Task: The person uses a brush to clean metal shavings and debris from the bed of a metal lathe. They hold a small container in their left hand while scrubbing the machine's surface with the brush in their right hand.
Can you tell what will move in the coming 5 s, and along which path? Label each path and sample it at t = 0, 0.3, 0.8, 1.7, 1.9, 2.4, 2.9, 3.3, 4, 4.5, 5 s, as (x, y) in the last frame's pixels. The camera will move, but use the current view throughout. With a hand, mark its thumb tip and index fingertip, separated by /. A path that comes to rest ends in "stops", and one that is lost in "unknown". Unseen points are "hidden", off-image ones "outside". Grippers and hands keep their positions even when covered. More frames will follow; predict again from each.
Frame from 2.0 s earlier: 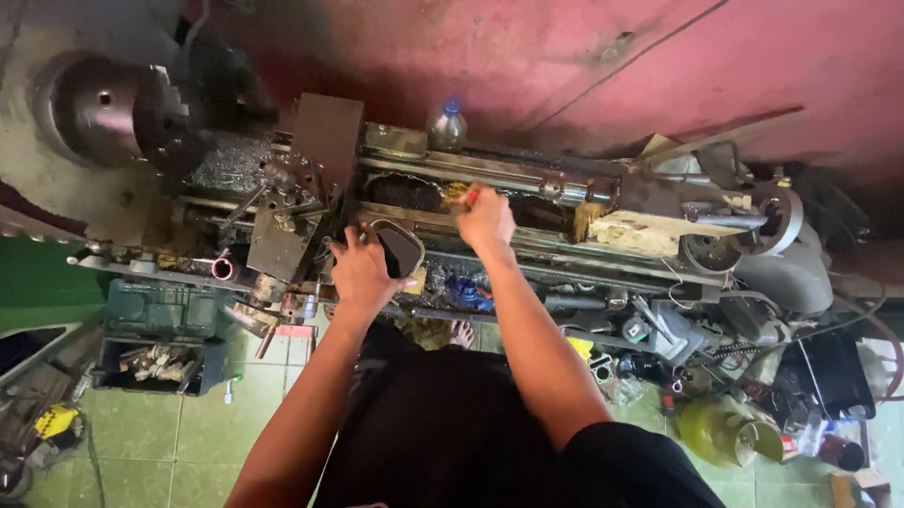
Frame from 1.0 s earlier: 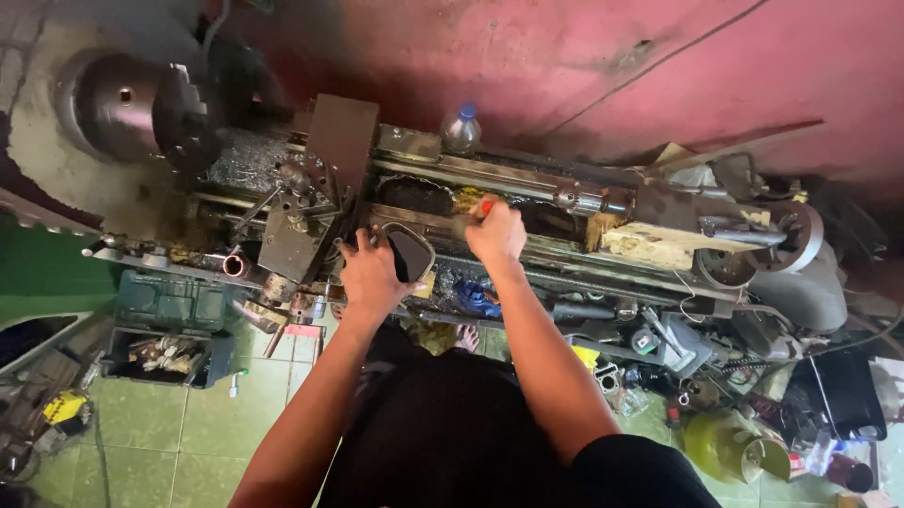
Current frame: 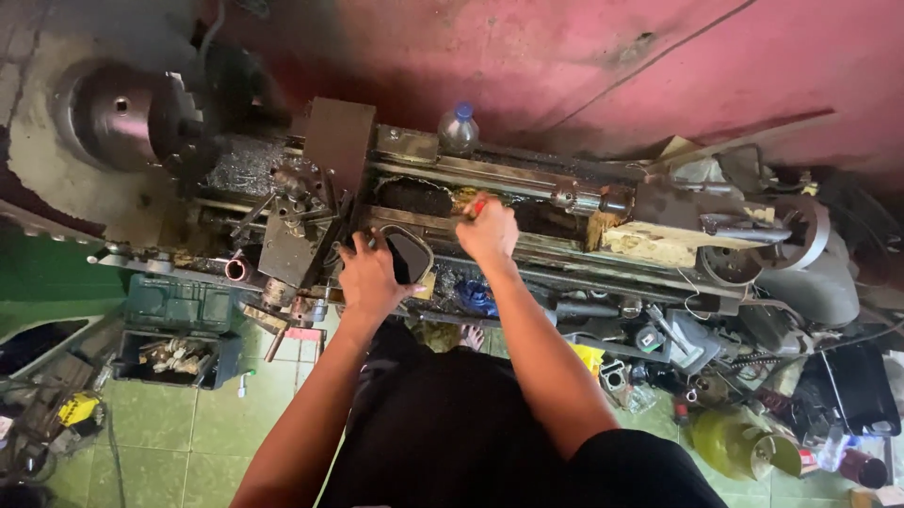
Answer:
red-handled brush: (475, 209) (463, 206) (471, 209) (477, 210) (469, 213) (502, 203) (493, 207) (462, 213) (472, 215) (455, 212) (504, 201)
right hand: (468, 224)/(466, 222) (455, 216)/(455, 217) (468, 222)/(471, 223) (475, 226)/(480, 220) (472, 229)/(468, 225) (499, 217)/(503, 211) (488, 225)/(490, 221) (446, 219)/(450, 218) (460, 226)/(459, 227) (444, 220)/(443, 221) (509, 216)/(504, 215)

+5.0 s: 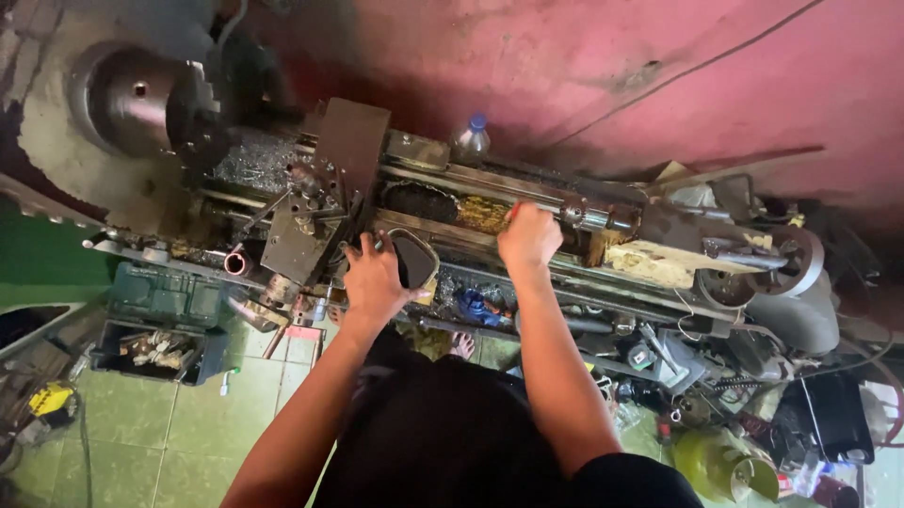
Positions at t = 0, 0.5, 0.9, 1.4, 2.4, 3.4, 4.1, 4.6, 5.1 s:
red-handled brush: (511, 213) (497, 225) (464, 230) (489, 220) (460, 233) (508, 220) (485, 234) (508, 232) (504, 224)
right hand: (515, 229)/(510, 227) (498, 243)/(492, 241) (457, 237)/(457, 238) (488, 230)/(493, 236) (447, 235)/(450, 234) (506, 225)/(506, 225) (482, 245)/(477, 241) (498, 236)/(499, 234) (485, 225)/(493, 224)

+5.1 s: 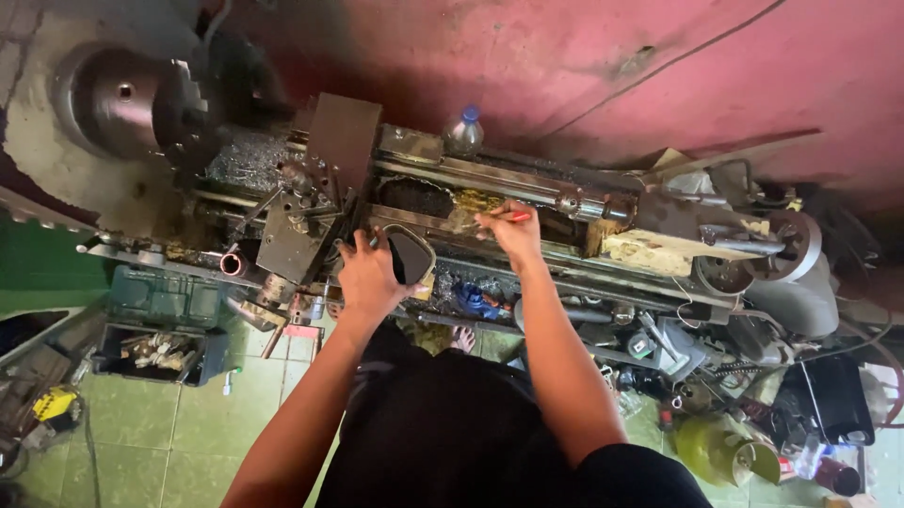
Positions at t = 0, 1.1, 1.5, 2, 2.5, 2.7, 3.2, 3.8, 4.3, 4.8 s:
red-handled brush: (500, 216) (477, 226) (481, 214) (504, 205) (500, 222) (514, 218) (519, 231) (514, 255) (484, 261) (482, 244)
right hand: (481, 217)/(490, 216) (475, 245)/(474, 241) (480, 227)/(479, 226) (501, 223)/(505, 222) (492, 232)/(492, 231) (512, 230)/(516, 232) (504, 234)/(508, 230) (497, 249)/(502, 251) (475, 262)/(472, 262) (480, 260)/(480, 257)

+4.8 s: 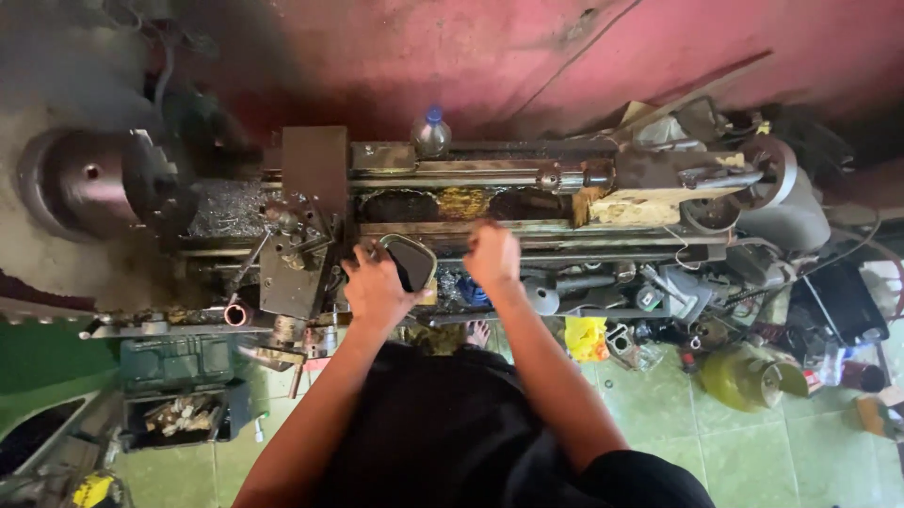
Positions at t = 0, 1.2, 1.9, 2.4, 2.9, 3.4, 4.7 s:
red-handled brush: (475, 240) (482, 231) (476, 227) (486, 213) (525, 216) (545, 220) (537, 234)
right hand: (476, 256)/(475, 253) (485, 238)/(479, 237) (468, 236)/(465, 235) (485, 223)/(482, 229) (516, 229)/(510, 230) (538, 225)/(533, 226) (515, 243)/(517, 240)

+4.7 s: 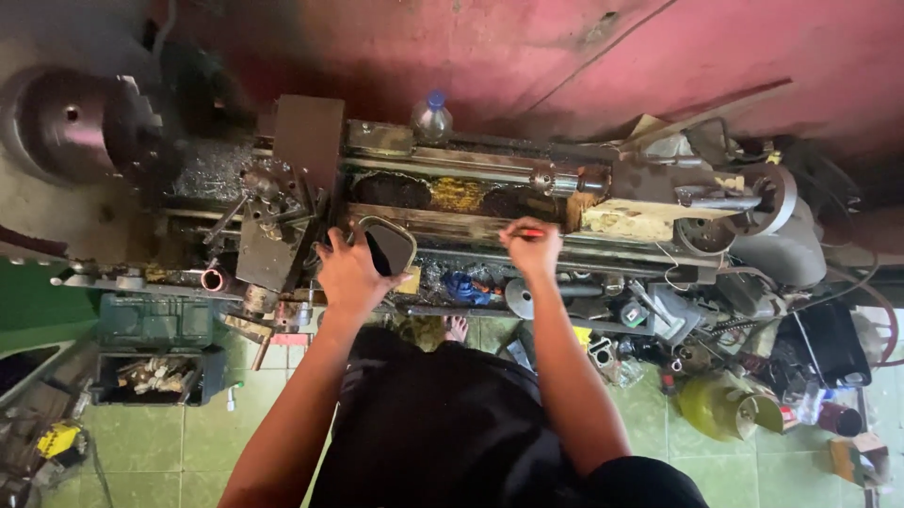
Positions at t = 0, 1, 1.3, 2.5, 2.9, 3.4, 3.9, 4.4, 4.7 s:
red-handled brush: (524, 233) (489, 204) (451, 221) (497, 204) (509, 214) (523, 222) (516, 226) (477, 242) (550, 242)
right hand: (501, 239)/(503, 237) (477, 211)/(475, 210) (434, 233)/(434, 227) (497, 211)/(491, 210) (497, 219)/(495, 220) (506, 231)/(508, 228) (497, 234)/(498, 232) (464, 240)/(467, 242) (539, 249)/(544, 243)

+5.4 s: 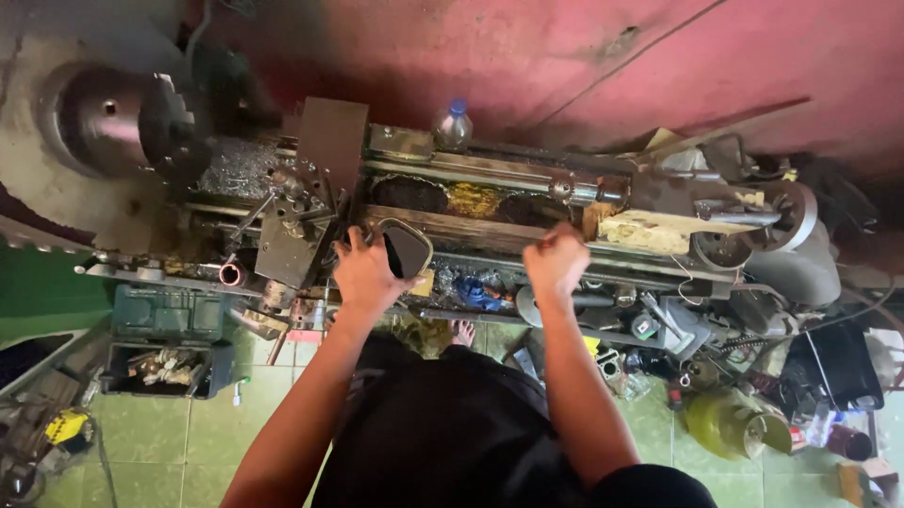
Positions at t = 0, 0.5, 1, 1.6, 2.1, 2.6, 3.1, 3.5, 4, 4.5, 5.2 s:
small container of dark oil: (405, 250) (405, 250) (406, 251) (404, 252) (404, 252) (397, 266) (391, 282) (390, 280) (393, 280) (387, 277) (387, 271)
red-handled brush: (548, 240) (538, 239) (471, 240) (456, 240) (449, 257) (470, 261) (450, 265) (477, 259) (490, 252) (416, 272) (447, 261)
left hand: (416, 287)/(375, 232) (419, 286)/(371, 228) (417, 288)/(372, 229) (420, 288)/(372, 226) (419, 286)/(371, 228) (415, 295)/(364, 236) (410, 317)/(357, 255) (413, 313)/(358, 254) (406, 314)/(360, 253) (408, 307)/(362, 253) (408, 298)/(364, 251)
right hand: (541, 251)/(542, 249) (522, 246)/(520, 243) (455, 241)/(458, 239) (438, 241)/(442, 239) (453, 268)/(451, 260) (466, 264)/(468, 258) (440, 261)/(444, 264) (476, 271)/(477, 267) (498, 254)/(496, 252) (407, 277)/(410, 274) (445, 254)/(462, 254)

